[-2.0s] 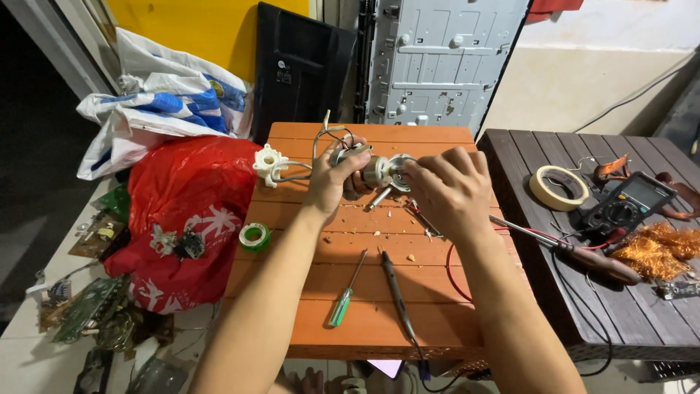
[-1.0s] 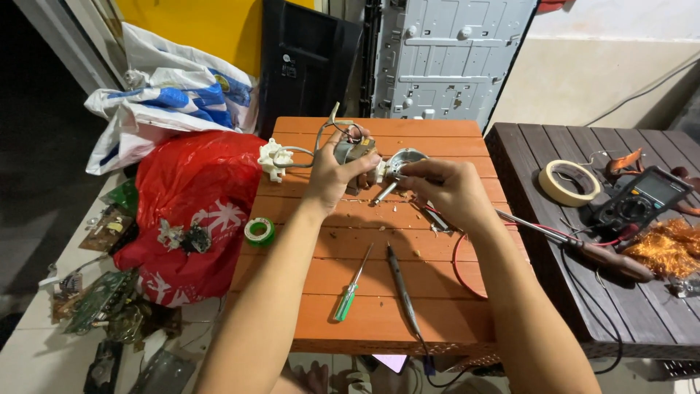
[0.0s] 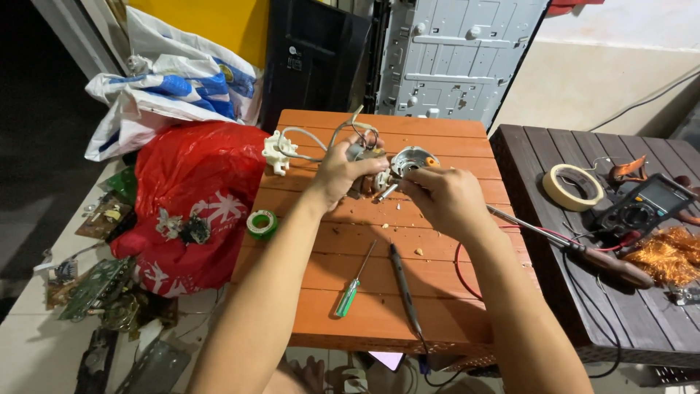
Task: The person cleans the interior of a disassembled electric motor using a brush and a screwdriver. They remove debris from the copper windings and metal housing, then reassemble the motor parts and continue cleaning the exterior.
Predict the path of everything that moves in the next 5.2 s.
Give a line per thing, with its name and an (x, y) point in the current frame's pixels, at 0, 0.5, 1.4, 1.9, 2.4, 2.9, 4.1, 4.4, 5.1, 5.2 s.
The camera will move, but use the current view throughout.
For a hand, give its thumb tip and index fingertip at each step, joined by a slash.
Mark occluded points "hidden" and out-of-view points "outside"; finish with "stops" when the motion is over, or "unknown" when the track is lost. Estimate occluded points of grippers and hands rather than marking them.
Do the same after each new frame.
motor body with copper windings and wires: (362, 162) (365, 167) (373, 151) (380, 153) (363, 152) (373, 157) (362, 154) (364, 156) (356, 155) (357, 156)
rotor with steel shaft: (382, 178) (380, 172) hidden hidden (386, 159) (392, 166) (381, 146) (393, 162) (378, 146) (379, 146)
silver motor end cover: (412, 163) (412, 163) (412, 163) (412, 163) (412, 163) (412, 163) (444, 110) (442, 111) (405, 127) (409, 127)
left hand: (390, 158)/(383, 144) (387, 151)/(385, 142) (409, 168)/(364, 124) (415, 171)/(378, 123) (381, 137)/(363, 127) (394, 145)/(376, 131) (355, 124)/(352, 133) (372, 132)/(354, 133) (356, 121)/(343, 131) (356, 122)/(342, 132)
right hand: (405, 182)/(408, 182) (397, 179)/(403, 181) (398, 176)/(400, 181) (400, 173)/(399, 179) (409, 163)/(422, 173) (413, 166)/(429, 184) (442, 142)/(445, 135) (448, 143)/(478, 133) (423, 155)/(425, 131) (426, 156)/(426, 134)

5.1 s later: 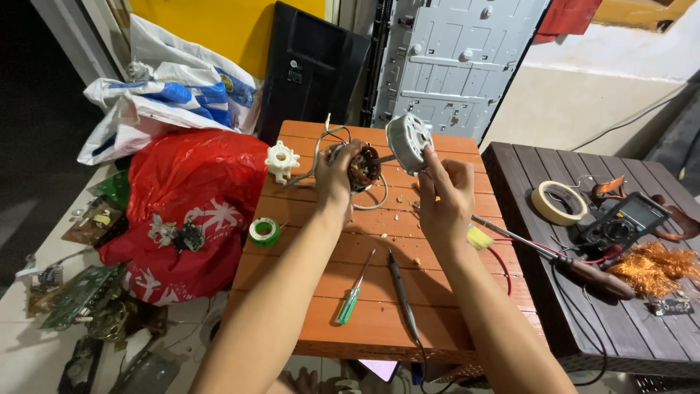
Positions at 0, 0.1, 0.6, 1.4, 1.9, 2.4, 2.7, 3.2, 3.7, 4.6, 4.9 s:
motor body with copper windings and wires: (359, 167) (360, 168) (358, 167) (363, 174) (363, 174) (370, 176) (373, 180) (394, 169) (396, 178) (387, 180) (383, 179)
rotor with steel shaft: (381, 160) (382, 159) (395, 155) (412, 175) (414, 180) (422, 166) (419, 176) (412, 201) (406, 226) (391, 228) (387, 228)
silver motor end cover: (409, 142) (413, 143) (380, 158) (385, 174) (384, 175) (388, 172) (393, 177) (402, 163) (398, 191) (390, 196) (385, 194)
left hand: (362, 135)/(346, 144) (361, 136)/(345, 145) (358, 135)/(349, 146) (363, 137)/(362, 149) (365, 142)/(366, 148) (389, 146)/(375, 143) (391, 151)/(378, 149) (417, 161)/(392, 149) (415, 201)/(398, 156) (399, 203)/(392, 160) (393, 205)/(386, 163)
right hand: (425, 170)/(428, 147) (428, 170)/(430, 149) (407, 180)/(395, 163) (375, 194)/(409, 152) (372, 197)/(408, 154) (387, 189)/(409, 151) (414, 174)/(410, 160) (428, 164)/(423, 140) (421, 166)/(424, 153) (434, 188)/(438, 186) (432, 191)/(434, 186)

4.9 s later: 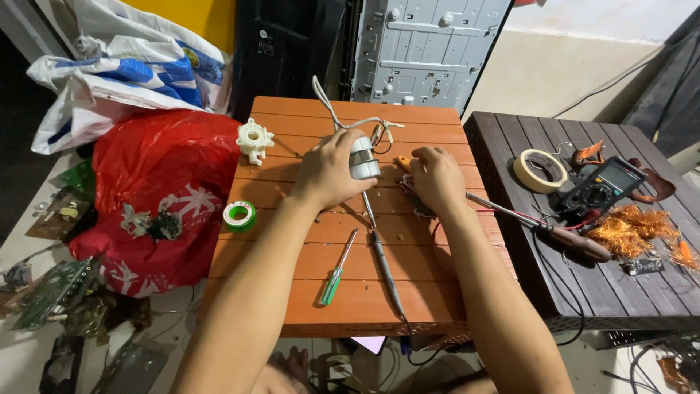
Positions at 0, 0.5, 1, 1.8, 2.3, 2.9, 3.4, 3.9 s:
motor body with copper windings and wires: (361, 154) (359, 153) (309, 129) (298, 107) (267, 104) (326, 134) (351, 151) (351, 155)
rotor with steel shaft: (367, 205) (371, 203) (346, 140) (236, 116) (200, 119) (363, 154) (378, 191) (384, 189)
silver motor end cover: (364, 170) (364, 168) (325, 134) (275, 111) (242, 109) (343, 143) (362, 160) (361, 162)
left hand: (373, 181)/(364, 137) (374, 178)/(361, 136) (338, 120)/(306, 105) (249, 92)/(283, 85) (214, 97)/(251, 84) (363, 133)/(334, 110) (372, 164)/(351, 130) (376, 168)/(345, 139)
right hand: (413, 165)/(415, 159) (421, 156)/(420, 144) (442, 139)/(441, 125) (436, 164)/(439, 154) (403, 175)/(414, 163) (412, 187)/(406, 186) (410, 150)/(410, 138) (402, 151)/(398, 143)

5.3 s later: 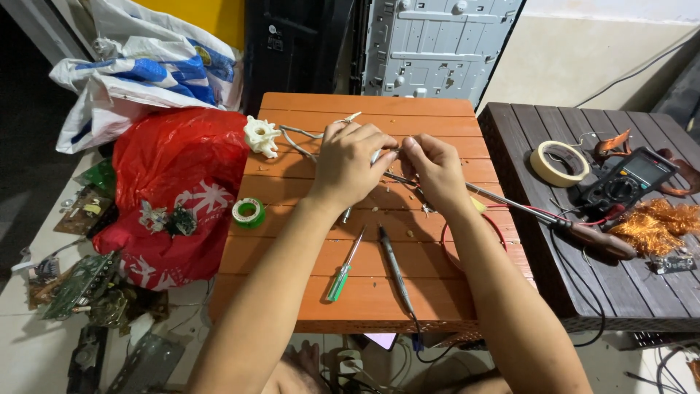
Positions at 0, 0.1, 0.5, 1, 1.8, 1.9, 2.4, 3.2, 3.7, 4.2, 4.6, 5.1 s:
motor body with copper windings and wires: (363, 159) (363, 158) hidden hidden (356, 154) (358, 154) (356, 153) (363, 159) (377, 158) (377, 164) (376, 164) (370, 171)
rotor with steel shaft: (397, 178) (396, 177) (392, 175) (391, 175) (382, 171) (381, 169) hidden hidden hidden hidden hidden hidden
silver motor end cover: (377, 156) (374, 154) hidden hidden (368, 162) (367, 161) (365, 162) (375, 164) (391, 163) (390, 167) (387, 168) (378, 175)
left hand: (393, 154)/(396, 146) (394, 152)/(394, 146) (386, 142)/(381, 149) (385, 142)/(380, 150) (349, 125)/(346, 133) (352, 128)/(350, 135) (345, 126)/(345, 132) (351, 123)/(356, 130) (356, 124)/(360, 133) (362, 127)/(364, 138) (370, 129)/(372, 138) (365, 135)/(358, 141)
right hand: (409, 141)/(401, 156) (406, 143)/(401, 158) (396, 148)/(394, 149) (394, 150)/(397, 147) (387, 159)/(394, 152) (385, 160)/(391, 153) (378, 167)/(384, 160) (391, 161)/(396, 154) (412, 146)/(410, 141) (409, 145)/(409, 141) (406, 148)/(407, 144) (393, 154)/(398, 155)

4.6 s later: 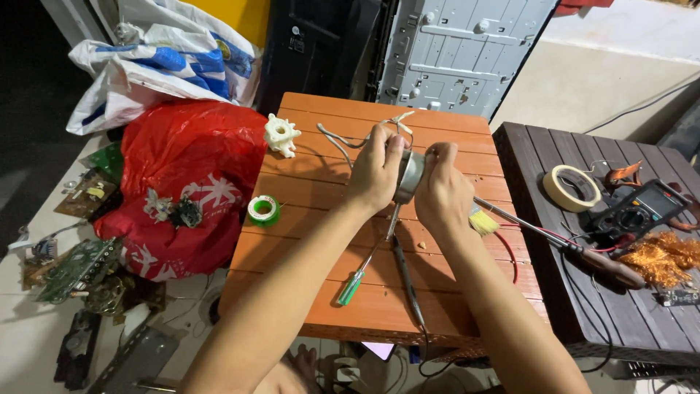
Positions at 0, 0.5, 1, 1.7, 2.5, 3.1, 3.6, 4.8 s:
long screwdriver with brown handle: (572, 248) (572, 248) (572, 248) (572, 248) (572, 248) (572, 248) (572, 248) (527, 220)
left hand: (400, 136)/(400, 145) (391, 141)/(383, 146) (396, 139)/(390, 146) stops
right hand: (432, 157)/(433, 153) (416, 162)/(420, 164) (418, 162)/(423, 162) (421, 170)/(416, 166) (414, 170)/(414, 167) (414, 172)/(417, 169) (411, 169)/(413, 164) (493, 197)/(479, 187)

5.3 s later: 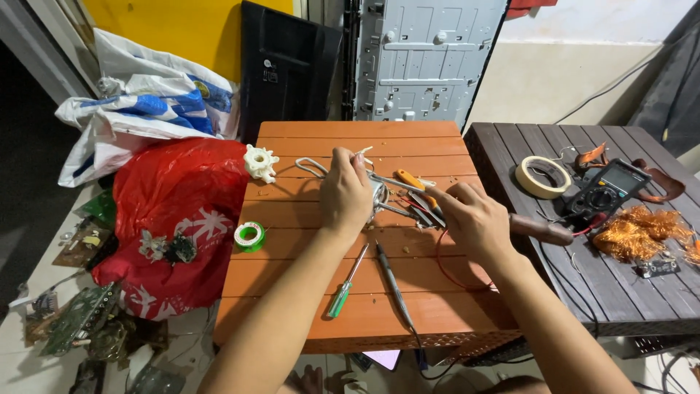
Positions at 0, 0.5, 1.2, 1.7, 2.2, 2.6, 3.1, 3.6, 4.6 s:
motor body with copper windings and wires: (370, 192) (369, 192) (350, 192) (351, 191) (350, 193) stops
left hand: (358, 154)/(357, 162) (356, 154)/(355, 161) (347, 162)/(348, 159) (350, 172)/(356, 165) (344, 168)/(353, 158) (349, 169)/(352, 162) (353, 168)/(353, 168) (353, 167)/(353, 167) (352, 173)/(350, 167)

